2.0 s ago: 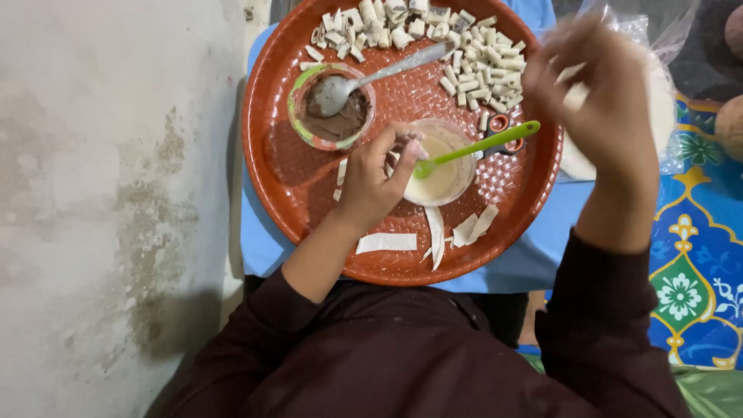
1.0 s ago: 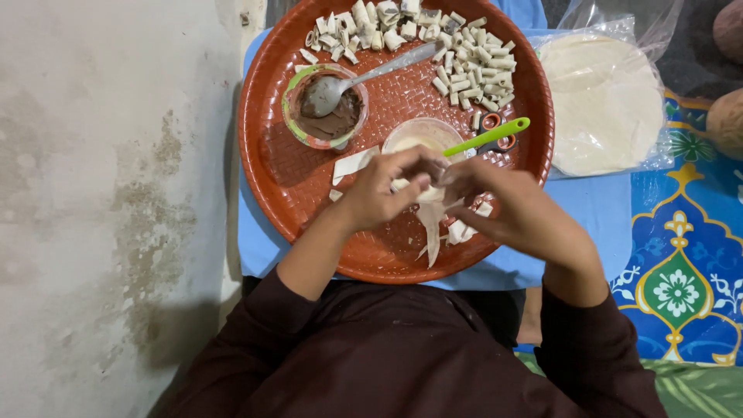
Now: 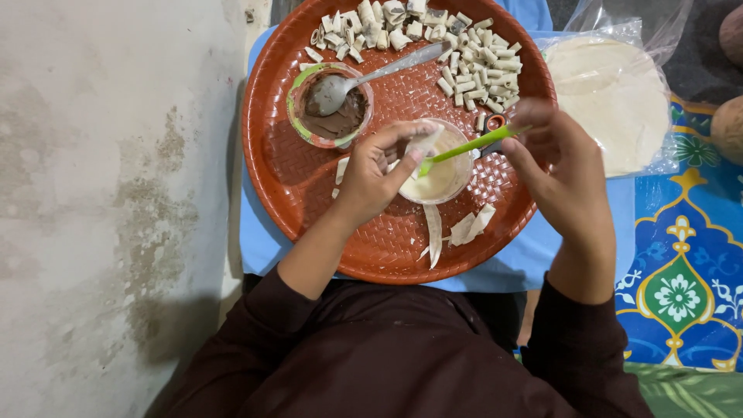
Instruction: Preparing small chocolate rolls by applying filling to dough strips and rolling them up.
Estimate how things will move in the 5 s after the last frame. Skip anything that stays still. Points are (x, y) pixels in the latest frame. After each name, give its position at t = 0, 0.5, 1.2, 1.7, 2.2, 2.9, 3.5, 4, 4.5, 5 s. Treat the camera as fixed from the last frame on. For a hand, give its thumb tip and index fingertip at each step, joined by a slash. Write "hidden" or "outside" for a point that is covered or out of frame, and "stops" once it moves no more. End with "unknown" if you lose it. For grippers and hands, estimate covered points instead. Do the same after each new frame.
metal spoon: (375, 74) (375, 65) (398, 59) (386, 60) (398, 56) (371, 63) (372, 62) (372, 60) (439, 55) (505, 141)
right hand: (504, 150)/(511, 124) (410, 64)/(406, 25) (382, 60)/(404, 41) (376, 35)/(388, 32) (420, 22)/(427, 16) (371, 10)/(371, 24) (376, 7)/(370, 9) (375, 6)/(369, 11) outside (576, 139)/(560, 138)

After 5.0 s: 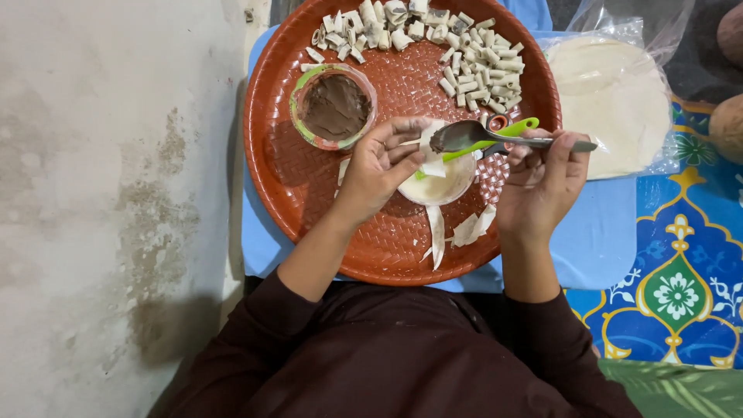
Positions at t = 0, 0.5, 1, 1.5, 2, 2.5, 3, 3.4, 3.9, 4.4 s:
metal spoon: (506, 139) (507, 147) (498, 158) (494, 161) (496, 164) (523, 153) (367, 73) stops
left hand: (426, 155)/(423, 122) (429, 161)/(426, 133) (432, 165)/(429, 132) (429, 165)/(429, 131) (418, 158)/(423, 127) (418, 156)/(428, 127) (407, 169)/(427, 131) (407, 168)/(426, 129) (413, 157)/(423, 128) (412, 153)/(421, 127)
right hand: (578, 138)/(562, 136) (576, 153)/(557, 155) (554, 165)/(552, 160) (543, 166)/(543, 158) (544, 169)/(545, 162) (580, 159)/(582, 156) (407, 59)/(411, 45) (463, 53)/(487, 5) (477, 141)/(448, 137) (483, 144)/(448, 137)

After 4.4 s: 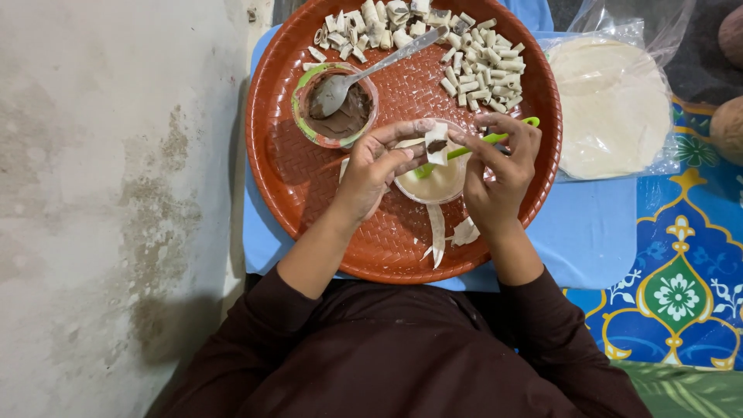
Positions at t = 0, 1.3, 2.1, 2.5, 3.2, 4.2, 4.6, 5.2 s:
left hand: (413, 151)/(422, 125) (412, 149)/(423, 122) (427, 159)/(434, 135) (429, 160)/(436, 136) (432, 155)/(438, 138) (420, 148)/(427, 135) (421, 149)/(429, 133) (425, 152)/(427, 123)
right hand: (484, 142)/(450, 134) (439, 155)/(447, 158) (446, 145)/(458, 148) (442, 147)/(456, 151) (439, 144)/(455, 150) (433, 154)/(441, 151) (435, 151)/(440, 153) (440, 149)/(448, 151)

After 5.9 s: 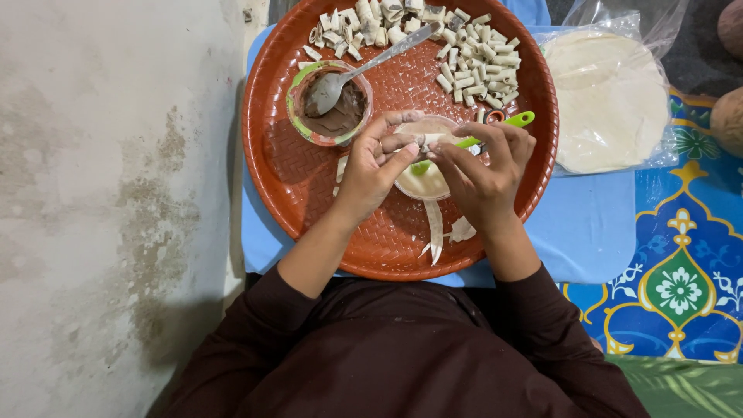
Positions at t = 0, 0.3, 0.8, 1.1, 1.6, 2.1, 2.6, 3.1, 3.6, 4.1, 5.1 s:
white dough strip: (428, 143) (428, 143) (432, 148) (412, 162) (400, 180) (400, 181) (395, 183) (394, 182) (402, 181) (440, 129) (449, 132)
green silicone brush: (471, 142) (471, 142) (471, 142) (471, 142) (512, 125) (501, 130) (491, 138) (497, 139) (495, 140) (496, 131) (489, 132)
left hand: (415, 147)/(414, 116) (416, 145)/(414, 107) (428, 151)/(413, 115) (405, 154)/(397, 124) (394, 175)/(386, 142) (389, 179)/(381, 147) (389, 180)/(379, 148) (389, 179)/(379, 148) (397, 177)/(386, 154) (447, 127)/(433, 108) (449, 143)/(428, 98)
right hand: (434, 143)/(439, 149) (437, 143)/(443, 152) (436, 151)/(440, 154) (500, 119)/(556, 102) (531, 113)/(522, 107) (537, 108)/(528, 104) (517, 112)/(514, 112) (516, 113)/(510, 113) (514, 113)/(507, 111) (467, 141)/(478, 131) (461, 130)/(465, 134)

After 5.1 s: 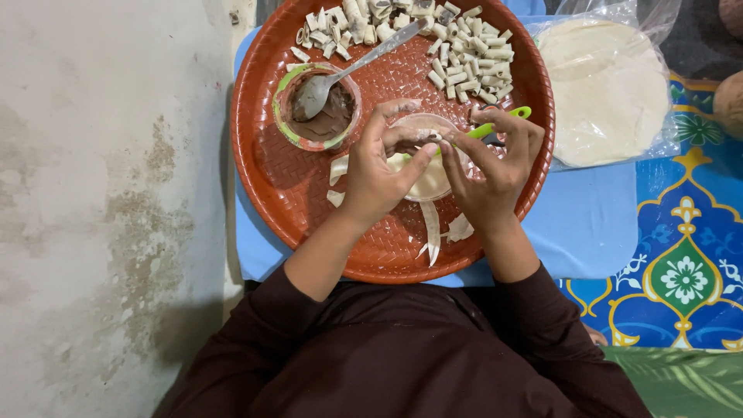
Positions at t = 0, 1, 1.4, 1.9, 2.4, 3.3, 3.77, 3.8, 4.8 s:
left hand: (431, 148)/(409, 103) (425, 148)/(401, 103) (428, 156)/(399, 103) (428, 158)/(399, 102) (421, 154)/(392, 95) (424, 149)/(395, 97) (426, 145)/(396, 99) (426, 144)/(396, 99) (423, 146)/(400, 104)
right hand: (444, 134)/(449, 138) (459, 138)/(437, 124) (456, 147)/(434, 138) (460, 150)/(434, 144) (470, 147)/(432, 149) (474, 138)/(453, 128) (455, 149)/(453, 133) (454, 150)/(451, 132) (477, 149)/(432, 137)

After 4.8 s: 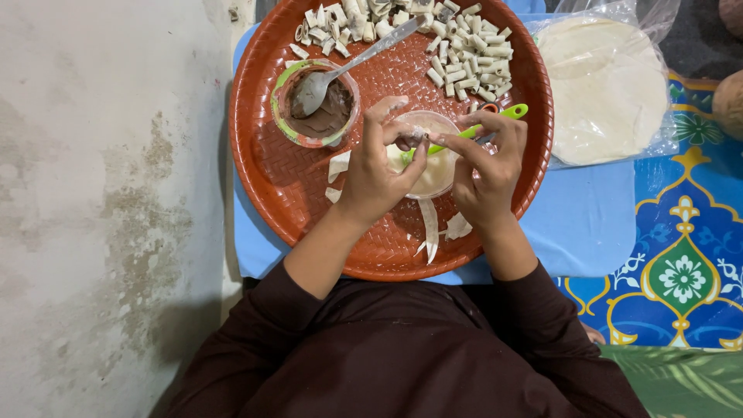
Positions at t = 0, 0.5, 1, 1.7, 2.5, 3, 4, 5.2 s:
left hand: (423, 144)/(400, 102) (425, 145)/(391, 97) (427, 146)/(387, 94) (410, 145)/(387, 95) (410, 147)/(390, 99) (405, 145)/(387, 97) (412, 147)/(391, 97) (413, 147)/(395, 98)
right hand: (477, 148)/(432, 135) (461, 142)/(460, 123) (429, 144)/(458, 134) (435, 138)/(449, 133) (430, 139)/(457, 128) (435, 140)/(458, 132) stops

